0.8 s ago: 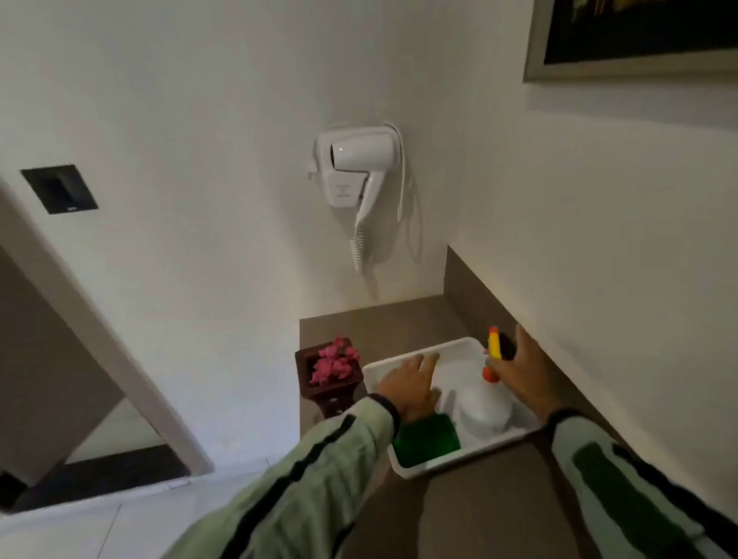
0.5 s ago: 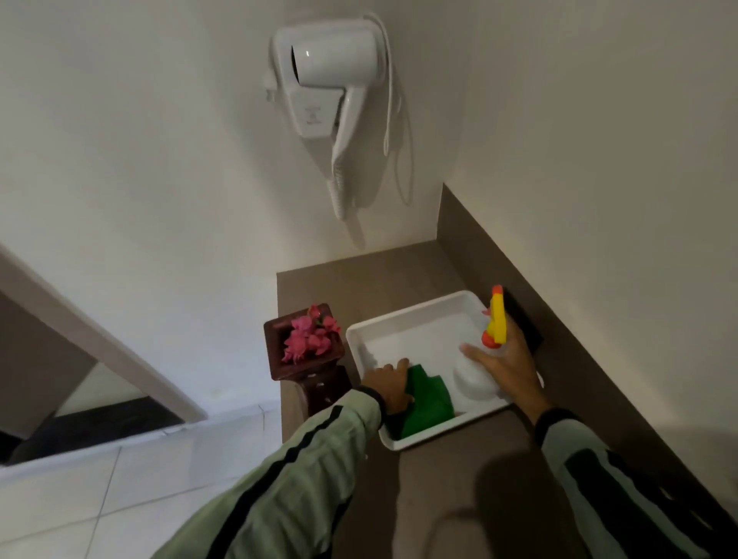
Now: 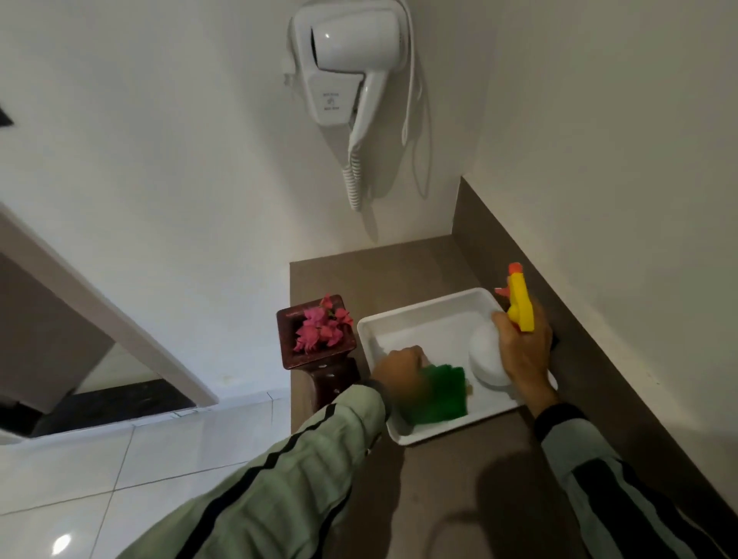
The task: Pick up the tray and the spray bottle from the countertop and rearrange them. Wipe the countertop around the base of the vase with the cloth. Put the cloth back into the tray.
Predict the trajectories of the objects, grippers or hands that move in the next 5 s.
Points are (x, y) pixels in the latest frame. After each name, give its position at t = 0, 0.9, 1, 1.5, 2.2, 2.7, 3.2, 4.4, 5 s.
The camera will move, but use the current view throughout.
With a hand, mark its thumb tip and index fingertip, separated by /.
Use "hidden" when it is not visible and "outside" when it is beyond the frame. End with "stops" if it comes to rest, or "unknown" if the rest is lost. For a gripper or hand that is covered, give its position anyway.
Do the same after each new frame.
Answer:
green cleaning cloth: (436, 394) (278, 508) (273, 510) (285, 488) (315, 503) (361, 442) (329, 401) (318, 416) (297, 402)
white spray bottle with yellow nozzle: (498, 340) (425, 530) (429, 536) (478, 387) (495, 354) stops
left hand: (428, 395)/(422, 372) (280, 492)/(275, 473) (276, 495)/(272, 476) (283, 459)/(281, 449) (306, 481)/(308, 457) (291, 385)/(280, 320) (312, 358)/(302, 296) stops
right hand: (494, 313)/(499, 286) (396, 457)/(393, 454) (397, 457)/(394, 454) (479, 342)/(486, 347) (376, 476)/(400, 392) (356, 450)/(384, 416) (305, 424)/(341, 391) (314, 419)/(355, 394) (277, 411)/(322, 380)

